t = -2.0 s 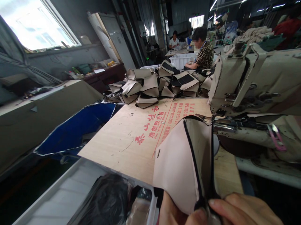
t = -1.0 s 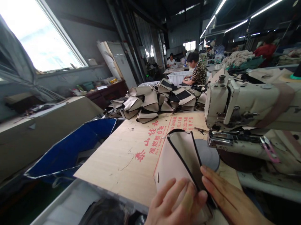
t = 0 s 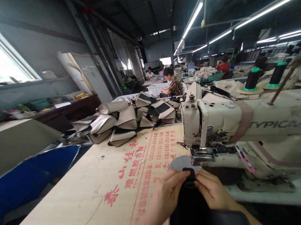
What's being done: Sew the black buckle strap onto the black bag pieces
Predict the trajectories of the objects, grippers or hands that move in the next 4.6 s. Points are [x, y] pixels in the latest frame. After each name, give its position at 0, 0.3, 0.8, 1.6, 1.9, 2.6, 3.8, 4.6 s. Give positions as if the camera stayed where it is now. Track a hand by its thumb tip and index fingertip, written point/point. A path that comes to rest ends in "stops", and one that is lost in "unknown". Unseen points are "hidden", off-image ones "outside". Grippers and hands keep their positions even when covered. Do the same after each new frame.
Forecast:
beige and black bag: [190, 201] [189, 202] [185, 201] [188, 194] [187, 194] [188, 193] [197, 196] [199, 193]
left hand: [183, 181]/[191, 176] [177, 180]/[188, 177] [177, 179]/[181, 176] [179, 164]/[175, 160] [178, 168]/[178, 161] [180, 168]/[181, 161] [181, 161]/[180, 172] [190, 162]/[191, 169]
right hand: [198, 183]/[196, 189] [194, 183]/[192, 186] [194, 180]/[187, 177] [188, 171]/[184, 168] [190, 167]/[188, 167] [191, 168]/[189, 167] [193, 165]/[190, 166] [203, 173]/[194, 170]

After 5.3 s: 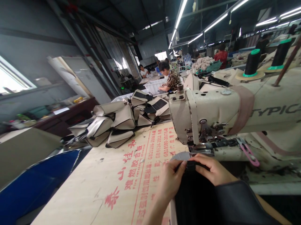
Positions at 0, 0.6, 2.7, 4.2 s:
beige and black bag: [197, 195] [195, 197] [158, 182] [159, 171]
left hand: [186, 163]/[189, 170] [186, 171]/[189, 172] [196, 151]/[183, 159] [185, 149]/[183, 159]
right hand: [195, 168]/[188, 163] [197, 169]/[193, 168] [193, 157]/[185, 163] [190, 153]/[186, 157]

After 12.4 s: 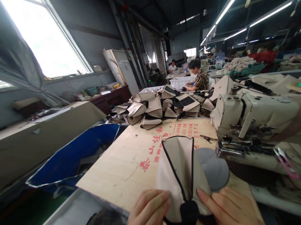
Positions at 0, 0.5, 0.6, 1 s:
beige and black bag: [181, 178] [172, 184] [172, 181] [177, 170]
right hand: [216, 205]/[201, 195] [204, 207]/[191, 198] [203, 201]/[189, 193] [197, 172]/[187, 171]

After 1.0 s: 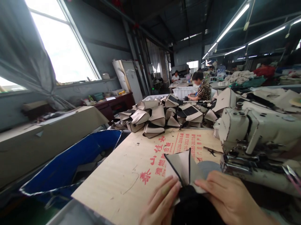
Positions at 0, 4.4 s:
left hand: [172, 203]/[180, 187] [213, 153]/[212, 158]

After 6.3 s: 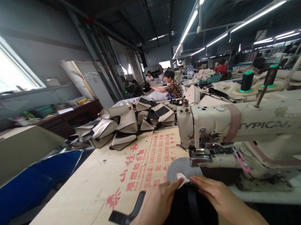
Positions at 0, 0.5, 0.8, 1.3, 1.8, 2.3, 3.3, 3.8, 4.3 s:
beige and black bag: [186, 203] [187, 194] [189, 189] [189, 196] [188, 197] [188, 200] [165, 180] [170, 170] [157, 171]
black buckle strap: [193, 201] [196, 199] [195, 194] [193, 194] [193, 195] [196, 198] [170, 166] [180, 173] [180, 168]
left hand: [175, 191]/[183, 180] [188, 196]/[194, 190] [186, 192]/[192, 188] [184, 188]/[191, 187] [185, 184]/[190, 185] [186, 183]/[189, 185] [182, 154]/[178, 154] unknown
right hand: [201, 192]/[190, 182] [201, 194]/[193, 189] [201, 190]/[196, 191] [198, 188]/[196, 188] [198, 187]/[193, 188] [195, 182]/[193, 187] [188, 161]/[181, 166] [191, 157]/[186, 160] unknown

